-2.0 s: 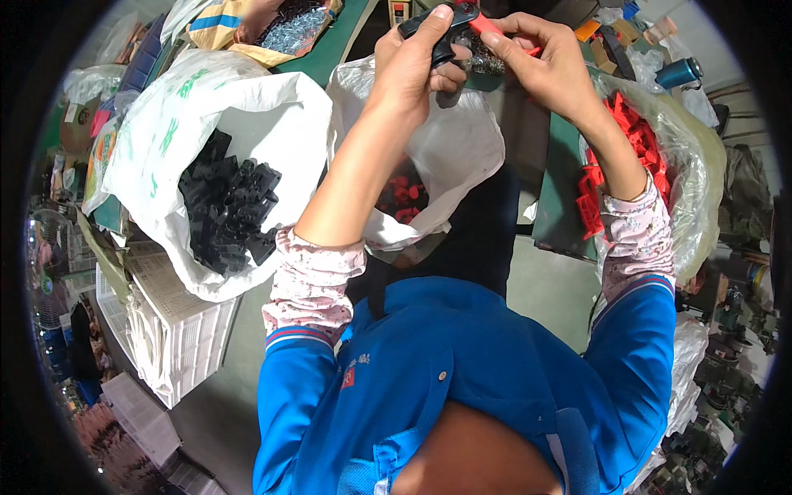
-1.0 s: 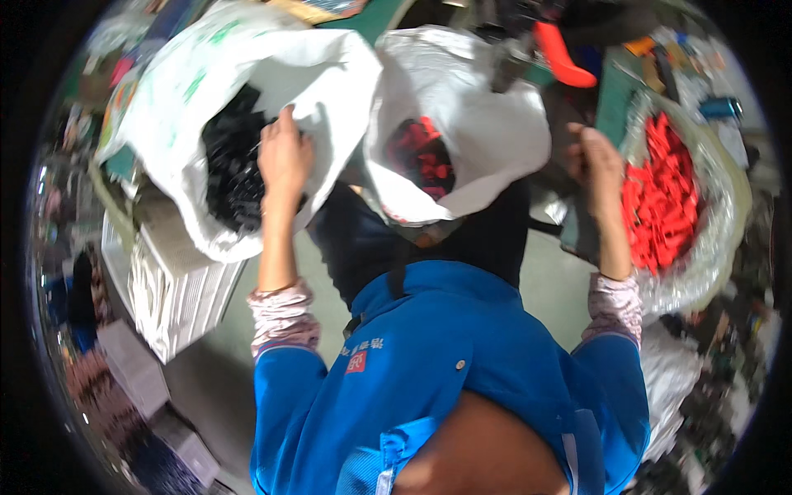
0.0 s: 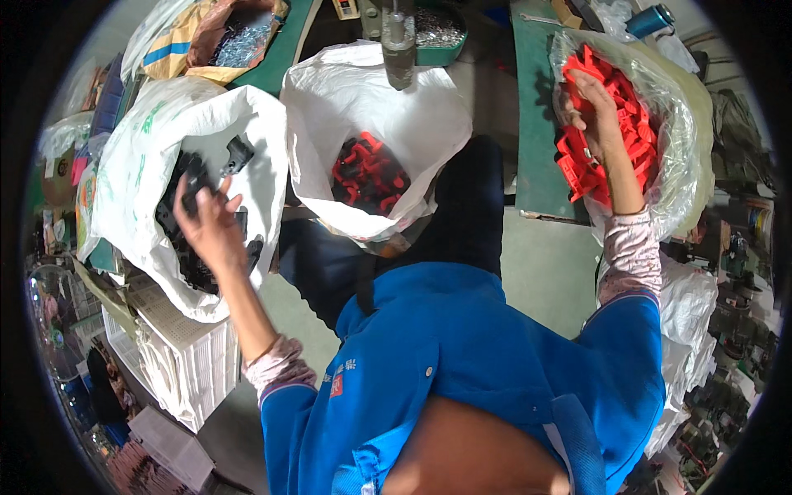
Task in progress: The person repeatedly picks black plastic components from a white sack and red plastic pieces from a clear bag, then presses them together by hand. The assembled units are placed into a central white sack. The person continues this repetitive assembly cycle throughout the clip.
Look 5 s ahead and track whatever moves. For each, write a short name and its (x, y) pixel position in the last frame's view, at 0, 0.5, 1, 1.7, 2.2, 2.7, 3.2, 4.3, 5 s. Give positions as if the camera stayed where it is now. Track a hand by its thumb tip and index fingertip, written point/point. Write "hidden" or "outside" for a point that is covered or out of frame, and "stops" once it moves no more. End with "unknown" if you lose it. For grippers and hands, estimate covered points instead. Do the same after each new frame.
black plastic component: (196, 192) (384, 90) (379, 32) (371, 21) (371, 21) hidden hidden hidden hidden
red plastic lever: (575, 84) (439, 61) (423, 9) (436, 37) (436, 37) hidden hidden hidden hidden
black plastic component: hidden hidden hidden hidden (236, 155) (381, 102) (377, 68) hidden hidden
red plastic lever: hidden hidden hidden hidden (579, 147) (471, 87) (425, 53) (444, 26) hidden
black plastic component: hidden hidden hidden hidden hidden hidden hidden (249, 248) (388, 146)
left hand: (207, 190)/(195, 175) (380, 83)/(386, 75) (356, 19)/(381, 16) (227, 147)/(215, 148) (237, 154)/(230, 152) (375, 99)/(379, 87) (364, 54)/(386, 48) (254, 257)/(237, 240) (376, 139)/(394, 128)
right hand: (576, 80)/(568, 72) (450, 70)/(434, 68) (423, 21)/outside (506, 135)/(497, 130) (577, 150)/(585, 144) (487, 103)/(482, 97) (423, 69)/(412, 56) (479, 165)/(469, 159) (545, 174)/(544, 159)

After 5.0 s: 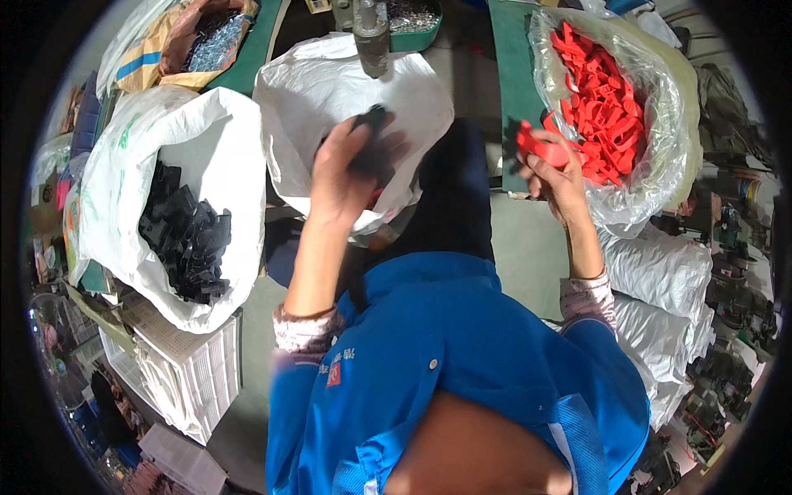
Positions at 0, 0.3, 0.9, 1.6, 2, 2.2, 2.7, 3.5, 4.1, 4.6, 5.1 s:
black plastic component: (369, 136) (378, 102) (367, 89) (357, 18) (377, 10) hidden hidden hidden hidden hidden hidden
red plastic lever: (542, 147) (435, 83) (391, 73) outside (389, 13) (389, 13) hidden hidden hidden hidden hidden
black plastic component: hidden hidden hidden hidden (203, 212) (207, 226) (263, 142) (334, 23) (292, 12) (292, 12) hidden
red plastic lever: hidden hidden hidden hidden hidden hidden (541, 114) (395, 3) (437, 6) outside hidden
white sack with green print holding black parts: (173, 204) (173, 204) (173, 204) (173, 204) (173, 204) (173, 204) (173, 204) (173, 204) (174, 210) (195, 210) (185, 214)
left hand: (355, 129)/(373, 116) (376, 96)/(384, 84) (359, 75)/(375, 71) (329, 11)/(353, 17) (226, 221)/(214, 210) (227, 240)/(219, 223) (258, 150)/(261, 137) (328, 20)/(356, 11) (249, 169)/(215, 164) (225, 252)/(174, 275) (154, 312)/(148, 318)
right hand: (533, 155)/(531, 139) (454, 83)/(436, 78) (415, 74)/(400, 74) (396, 7)/(399, 12) (483, 112)/(471, 109) (483, 147)/(480, 136) (525, 120)/(525, 113) (401, 17)/outside (487, 13)/(462, 6) (418, 146)/(402, 144) (299, 259)/(303, 261)

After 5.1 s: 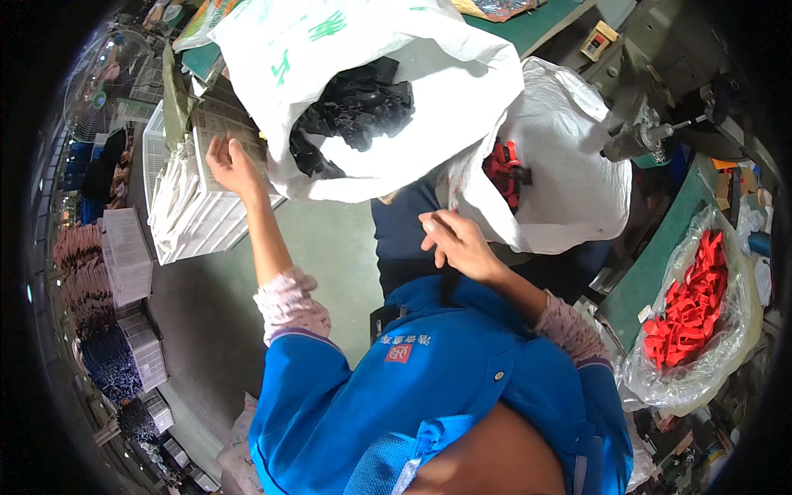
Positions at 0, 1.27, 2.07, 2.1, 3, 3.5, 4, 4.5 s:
black plastic component: hidden hidden (404, 146) (399, 144) (442, 130) (494, 158) (566, 158) (588, 121)
red plastic lever: hidden hidden hidden hidden hidden (670, 352) (622, 187) (636, 153)
white sack with green print holding black parts: (365, 93) (368, 70) stops
left hand: (242, 138)/(228, 137) (223, 106)/(227, 104) (414, 171)/(435, 135) (412, 170)/(431, 135) (471, 133)/(478, 125) (526, 171)/(539, 157) (600, 169)/(600, 163) (622, 129)/(630, 127)
right hand: (432, 221)/(424, 223) (443, 165)/(433, 179) (658, 342)/(667, 345) (659, 346)/(669, 353) (669, 324)/(687, 327) (669, 344)/(685, 343) (641, 219)/(629, 203) (655, 179)/(653, 162)

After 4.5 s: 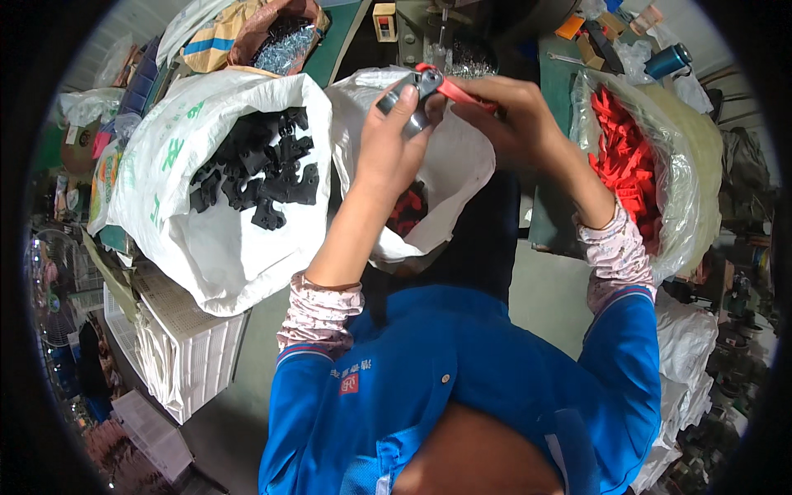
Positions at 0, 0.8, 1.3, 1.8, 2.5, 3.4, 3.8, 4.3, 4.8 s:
black plastic component: (412, 97) (427, 52) (417, 48) (417, 48) hidden hidden hidden hidden hidden
red plastic lever: (455, 92) (466, 52) (482, 64) (482, 64) hidden hidden hidden hidden hidden
clear plastic bag of red pieces: (646, 171) (646, 171) (646, 171) (647, 173) (639, 179) (665, 185) (693, 194) (639, 180) (629, 183)
plain white sack of assembled units: (412, 167) (412, 167) (392, 163) (411, 160) stops
left hand: (407, 89)/(418, 79) (405, 34)/(422, 46) (339, 207)/(331, 206) (312, 195)/(302, 171) (309, 196)/(297, 171) (646, 124)/(640, 130) (723, 102)/(724, 113) (566, 142)/(560, 138) (569, 157)/(569, 165)
right hand: (462, 103)/(451, 91) (470, 60)/(460, 69) (475, 166)/(474, 169) (595, 140)/(587, 140) (689, 150)/(703, 145) (718, 152)/(722, 141) (655, 124)/(661, 111) (686, 167)/(690, 165) (692, 160)/(694, 160)

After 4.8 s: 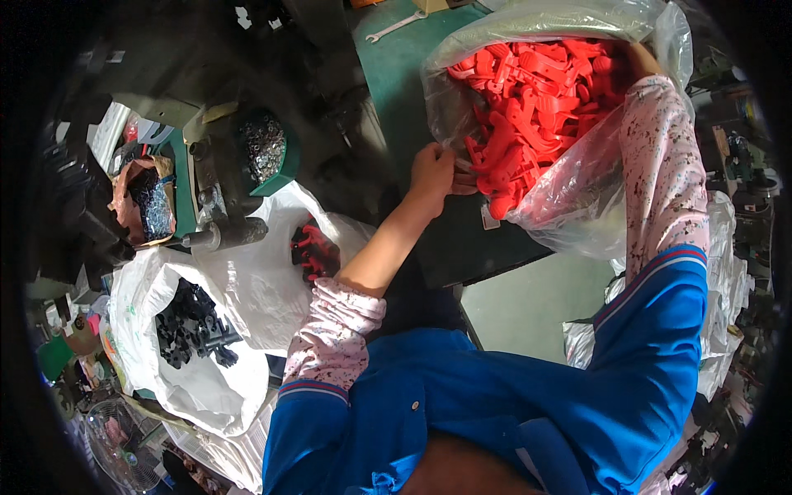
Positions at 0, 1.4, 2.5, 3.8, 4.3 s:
black plastic component: hidden hidden (212, 320) (182, 241) (186, 231)
red plastic lever: hidden hidden (275, 252) (177, 229) (219, 214)
clear plastic bag of red pieces: (554, 124) (533, 168) stops
left hand: (454, 147)/(460, 152) (475, 224)/(440, 156) (216, 324)/(209, 307) (162, 253)/(173, 227) (188, 270)/(194, 260)
right hand: (627, 51)/(631, 49) (544, 111)/(552, 77) (289, 266)/(283, 247) (193, 255)/(187, 229) (233, 218)/(239, 195)

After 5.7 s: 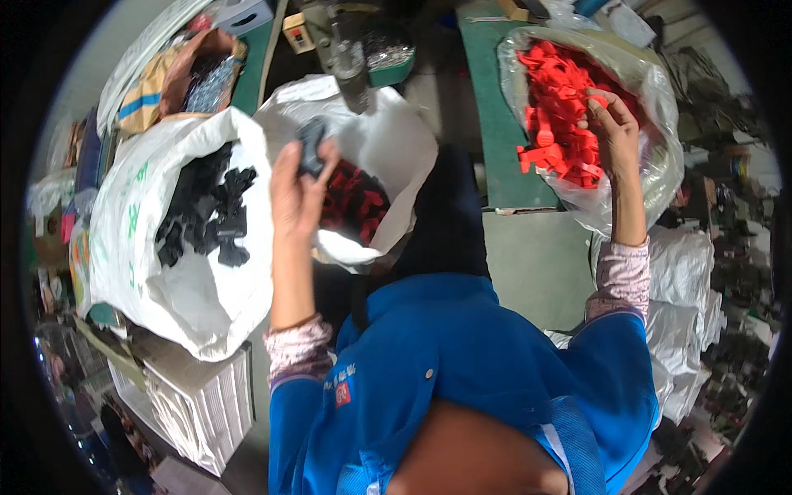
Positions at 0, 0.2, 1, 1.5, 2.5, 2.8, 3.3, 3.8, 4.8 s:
black plastic component: (311, 146) (363, 122) (324, 63) (327, 55) hidden hidden hidden hidden hidden
red plastic lever: (594, 106) (453, 95) (359, 42) (374, 47) hidden hidden hidden hidden hidden
black plastic component: hidden hidden hidden hidden (170, 223) (240, 215) (354, 115) (336, 46) (308, 50)
red plastic lever: hidden hidden hidden hidden (584, 74) (525, 81) (388, 94) (382, 26) (372, 30)
left hand: (293, 147)/(309, 135) (360, 120)/(364, 110) (304, 56)/(325, 49) (276, 94)/(293, 92) (174, 216)/(157, 218) (229, 199)/(234, 192) (344, 107)/(359, 100) (314, 29)/(331, 35) (215, 184)/(209, 180)
right hand: (589, 101)/(585, 96) (480, 104)/(485, 114) (366, 59)/(358, 42) (392, 42)/(383, 41) (571, 71)/(583, 65) (521, 79)/(514, 82) (391, 106)/(380, 101) (364, 37)/(366, 31) (568, 79)/(563, 63)

